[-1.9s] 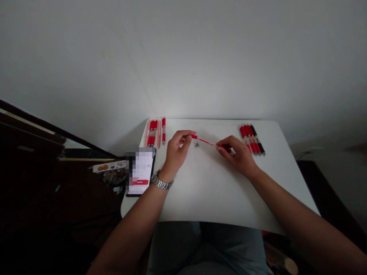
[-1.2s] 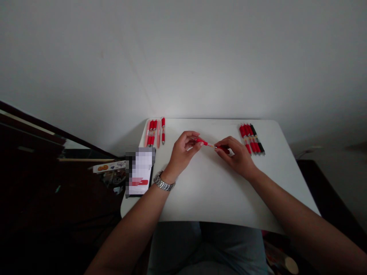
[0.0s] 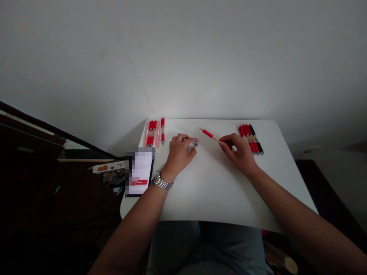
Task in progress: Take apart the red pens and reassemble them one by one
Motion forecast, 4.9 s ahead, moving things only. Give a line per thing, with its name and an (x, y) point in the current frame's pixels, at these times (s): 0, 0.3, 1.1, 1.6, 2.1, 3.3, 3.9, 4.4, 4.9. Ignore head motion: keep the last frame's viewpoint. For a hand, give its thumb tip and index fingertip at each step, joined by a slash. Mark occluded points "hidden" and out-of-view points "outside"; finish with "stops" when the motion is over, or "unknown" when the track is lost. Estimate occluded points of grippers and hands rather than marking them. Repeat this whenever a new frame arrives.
red rubber pen grip: (208, 134) (207, 134) (205, 139) (203, 141) (203, 141) (203, 141) (206, 137) stops
small pen spring: (195, 144) (195, 144) (190, 135) (192, 136) (193, 137) (196, 138) (200, 133) stops
left hand: (193, 148)/(198, 141) (194, 147)/(198, 143) (190, 136)/(186, 133) (189, 134)/(187, 133) (192, 136)/(189, 133) (197, 140)/(195, 137) (192, 139)/(194, 136) (197, 146)/(200, 141) (196, 148)/(200, 145)

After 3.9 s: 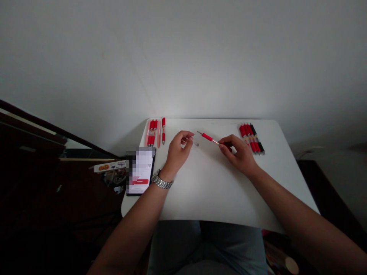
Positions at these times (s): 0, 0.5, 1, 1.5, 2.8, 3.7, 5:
silver pen tip cone: (197, 144) (197, 144) (197, 144) (193, 139) (195, 137) (198, 138) (199, 138)
left hand: (192, 139)/(194, 136) (198, 146)/(201, 141) (197, 147)/(200, 145) (193, 140)/(196, 138) (194, 137)/(194, 135) (197, 140)/(197, 135) (199, 140)/(200, 135)

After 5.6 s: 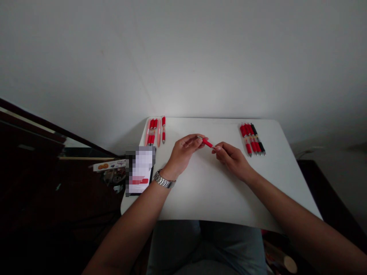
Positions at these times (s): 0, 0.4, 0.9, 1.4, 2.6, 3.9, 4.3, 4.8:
right hand: (217, 149)/(213, 154) (216, 150)/(217, 155) (215, 150)/(219, 152) (214, 152)/(219, 151) (217, 149)/(220, 152) (217, 149)/(220, 150) (216, 150)/(220, 150) (218, 148)/(221, 146)

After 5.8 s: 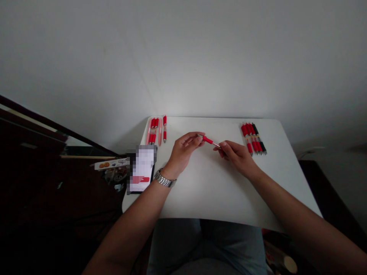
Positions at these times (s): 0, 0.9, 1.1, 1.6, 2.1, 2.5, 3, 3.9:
red retractable pen: (217, 145) (213, 142) (213, 143) (213, 141) (213, 143) (211, 142) (212, 142) (217, 139)
left hand: (202, 139)/(203, 134) (197, 135)/(196, 133) (197, 136)/(198, 132) (196, 135)/(196, 132) (196, 135)/(197, 133) (194, 134)/(194, 134) (196, 134)/(197, 132) (200, 139)/(199, 138)
right hand: (221, 145)/(216, 150) (217, 149)/(220, 145) (219, 146)/(218, 150) (219, 147)/(220, 147) (220, 147)/(216, 151) (218, 149)/(217, 147) (218, 148)/(216, 149) (228, 138)/(227, 140)

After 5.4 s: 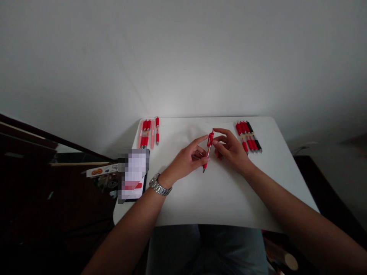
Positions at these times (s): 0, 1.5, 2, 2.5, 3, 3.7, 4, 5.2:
red retractable pen: (209, 150) (209, 153) (209, 153) (209, 152) (208, 152) (209, 152) (209, 151) (221, 141)
red rubber pen grip: (205, 164) (207, 166) (208, 166) (207, 165) (206, 165) (206, 165) (206, 165) (221, 155)
silver pen tip cone: (204, 170) (206, 172) (207, 171) (206, 171) (205, 171) (205, 171) (205, 170) (220, 162)
left hand: (209, 161)/(209, 136) (209, 163)/(210, 138) (210, 162)/(210, 138) (210, 161)/(209, 137) (209, 161)/(209, 137) (209, 161)/(209, 136) (209, 161)/(209, 136) (192, 142)/(194, 135)
right hand: (213, 143)/(213, 131) (212, 144)/(212, 135) (212, 144)/(212, 133) (211, 146)/(211, 132) (211, 146)/(212, 133) (211, 146)/(213, 132) (211, 146)/(213, 130) (221, 136)/(217, 136)

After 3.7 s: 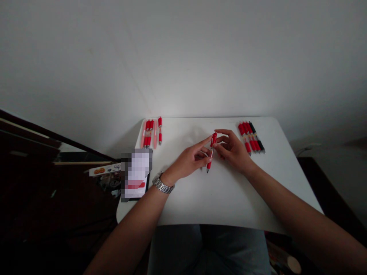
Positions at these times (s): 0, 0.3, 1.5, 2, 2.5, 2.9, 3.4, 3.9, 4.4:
red retractable pen: (212, 152) (212, 151) (224, 141) (236, 138) (235, 137) (239, 139) stops
red rubber pen grip: (209, 165) (209, 165) (223, 155) (239, 151) (241, 150) (243, 149) hidden hidden hidden
silver pen tip cone: (208, 170) (208, 170) (223, 162) (241, 156) hidden hidden hidden hidden hidden
left hand: (212, 161)/(212, 136) (212, 160)/(212, 136) (195, 141)/(197, 135) (193, 141)/(196, 135) (194, 141)/(196, 136) (194, 141)/(197, 136) (194, 141)/(196, 137) (195, 142)/(197, 138) (184, 141)/(185, 136)
right hand: (214, 145)/(215, 132) (214, 146)/(216, 130) (224, 136)/(220, 136) (232, 135)/(234, 133) (234, 135)/(236, 132) (238, 134)/(238, 132) (222, 142)/(221, 141) (213, 150)/(211, 148) (213, 150)/(212, 148)

